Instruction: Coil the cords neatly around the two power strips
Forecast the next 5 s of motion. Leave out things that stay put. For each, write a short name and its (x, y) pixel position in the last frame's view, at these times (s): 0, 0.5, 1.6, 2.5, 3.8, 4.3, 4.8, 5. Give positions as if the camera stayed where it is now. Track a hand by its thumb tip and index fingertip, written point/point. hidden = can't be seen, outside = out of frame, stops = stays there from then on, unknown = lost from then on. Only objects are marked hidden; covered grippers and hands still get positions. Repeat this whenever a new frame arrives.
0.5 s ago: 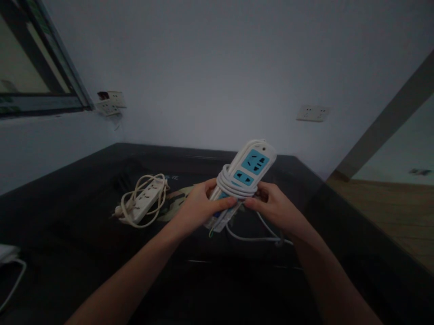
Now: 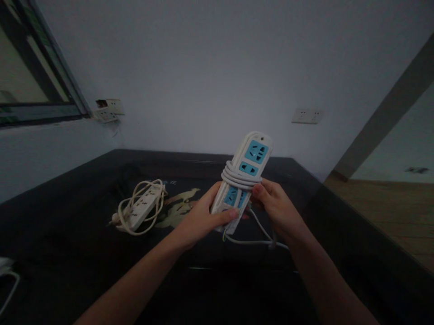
white power strip with blue sockets and grey cord: (241, 179) (243, 179) (227, 172) (210, 170) (255, 236) (249, 190) (175, 146) (169, 145)
left hand: (241, 211)/(237, 190) (247, 214)/(239, 191) (225, 189)/(224, 184) (202, 188)/(199, 179) (225, 244)/(237, 229) (239, 218)/(231, 174) (179, 164)/(175, 149) (171, 162)/(168, 148)
right hand: (249, 183)/(239, 186) (240, 188)/(235, 182) (248, 200)/(246, 201) (249, 190)/(242, 192) (251, 193)/(263, 198) (237, 200)/(239, 210) (233, 204)/(237, 202) (240, 193)/(241, 197)

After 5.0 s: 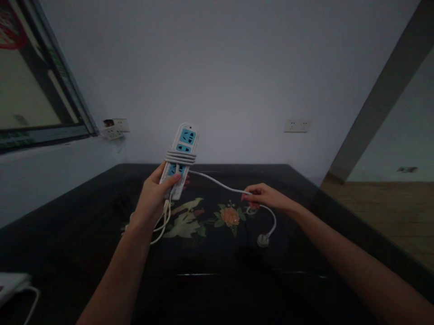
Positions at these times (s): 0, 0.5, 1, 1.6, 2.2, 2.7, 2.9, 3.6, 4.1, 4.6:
white power strip with blue sockets and grey cord: (180, 160) (208, 166) (233, 185) (209, 167) (198, 166) (214, 181) (233, 215) (257, 218) (219, 175) (210, 168)
left hand: (184, 174)/(180, 162) (205, 185)/(203, 168) (228, 199)/(231, 197) (209, 184)/(208, 180) (197, 182)/(192, 175) (210, 199)/(206, 188) (221, 229)/(224, 213) (234, 245)/(233, 193) (213, 191)/(212, 174) (207, 182)/(208, 172)
right hand: (242, 199)/(243, 202) (221, 194)/(218, 180) (244, 179)/(239, 182) (238, 186)/(237, 191) (240, 196)/(236, 195) (234, 200)/(234, 205) (237, 203)/(242, 203) (240, 196)/(241, 205) (238, 198)/(232, 187) (221, 195)/(221, 197)

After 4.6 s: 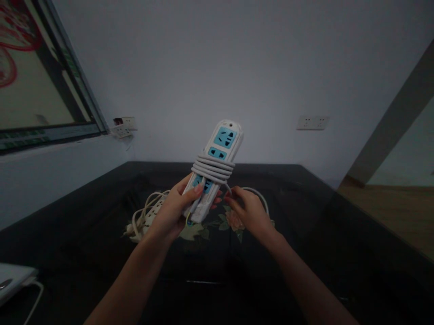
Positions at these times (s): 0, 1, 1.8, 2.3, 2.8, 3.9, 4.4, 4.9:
white power strip with blue sockets and grey cord: (214, 169) (230, 182) (218, 173) (184, 162) (188, 169) (255, 233) (284, 261) (247, 187)
left hand: (208, 186)/(210, 174) (223, 196)/(227, 191) (216, 187)/(214, 179) (187, 176)/(179, 165) (190, 181)/(179, 170) (235, 248)/(244, 222) (243, 266)/(262, 211) (234, 220)/(222, 174)
right hand: (226, 199)/(226, 201) (237, 193)/(242, 192) (228, 201)/(225, 197) (253, 192)/(248, 191) (256, 189)/(258, 190) (266, 190)/(268, 194) (269, 189)/(272, 196) (254, 189)/(255, 202)

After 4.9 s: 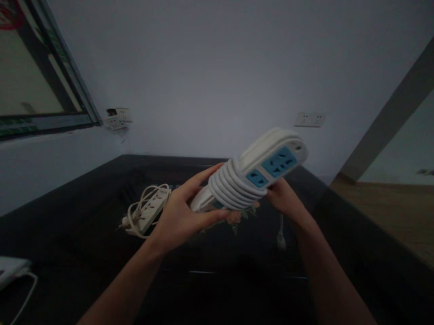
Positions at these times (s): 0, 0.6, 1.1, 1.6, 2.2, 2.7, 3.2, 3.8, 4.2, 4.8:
white power strip with blue sockets and grey cord: (243, 180) (196, 158) (186, 159) (206, 172) (246, 227) (262, 268) (243, 191) (217, 171) (209, 170) (210, 170)
left hand: (229, 211)/(218, 166) (196, 171)/(196, 165) (188, 171)/(185, 166) (204, 185)/(199, 178) (232, 243)/(235, 222) (232, 283)/(248, 246) (227, 216)/(225, 176) (214, 184)/(213, 177) (210, 181)/(207, 177) (210, 181)/(208, 179)
right hand: (249, 183)/(250, 195) (240, 191)/(241, 197) (254, 179)/(253, 179) (242, 195)/(243, 193) (245, 197)/(246, 200) (242, 199)/(248, 204) (246, 187)/(241, 190) (239, 190)/(240, 192) (236, 199)/(225, 189) (227, 197)/(231, 186)

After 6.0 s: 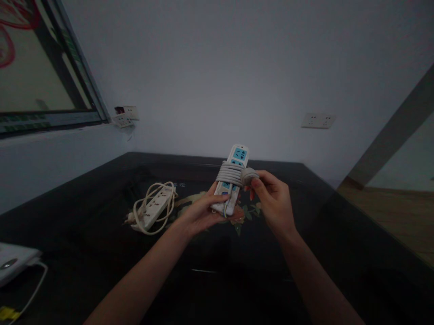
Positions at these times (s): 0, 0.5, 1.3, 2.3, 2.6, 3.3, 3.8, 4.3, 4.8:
white power strip with blue sockets and grey cord: (231, 177) (233, 176) (234, 178) (228, 165) (229, 167) (229, 168) (232, 169) (236, 168) (232, 168)
left hand: (229, 198)/(229, 179) (241, 205)/(230, 175) (238, 201)/(229, 172) (238, 207)/(215, 156) (238, 207)/(217, 156) (239, 205)/(217, 157) (242, 202)/(219, 161) (246, 206)/(219, 162) (245, 205)/(217, 163)
right hand: (248, 178)/(244, 180) (236, 188)/(232, 189) (232, 190)/(236, 186) (243, 197)/(235, 192) (242, 194)/(239, 192) (240, 195)/(240, 195) (233, 193)/(243, 193) (237, 193)/(243, 191) (233, 195)/(246, 174)

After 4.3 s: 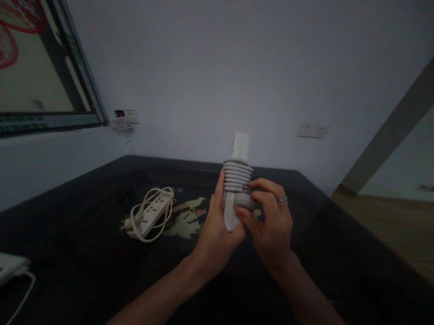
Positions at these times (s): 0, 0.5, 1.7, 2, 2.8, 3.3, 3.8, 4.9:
white power strip with blue sockets and grey cord: (237, 179) (233, 179) (243, 185) (232, 183) (243, 197) (239, 198) (237, 195) (242, 197)
left hand: (246, 215)/(220, 172) (245, 215)/(218, 173) (204, 190)/(226, 195) (223, 189)/(219, 182) (251, 217)/(242, 207) (250, 219)/(239, 203) (248, 219)/(239, 203) (253, 222)/(240, 195)
right hand: (238, 204)/(244, 202) (234, 205)/(246, 185) (268, 180)/(262, 182) (253, 186)/(258, 176) (263, 181)/(267, 174) (268, 183)/(266, 176) (267, 184)/(267, 174) (251, 193)/(256, 173)

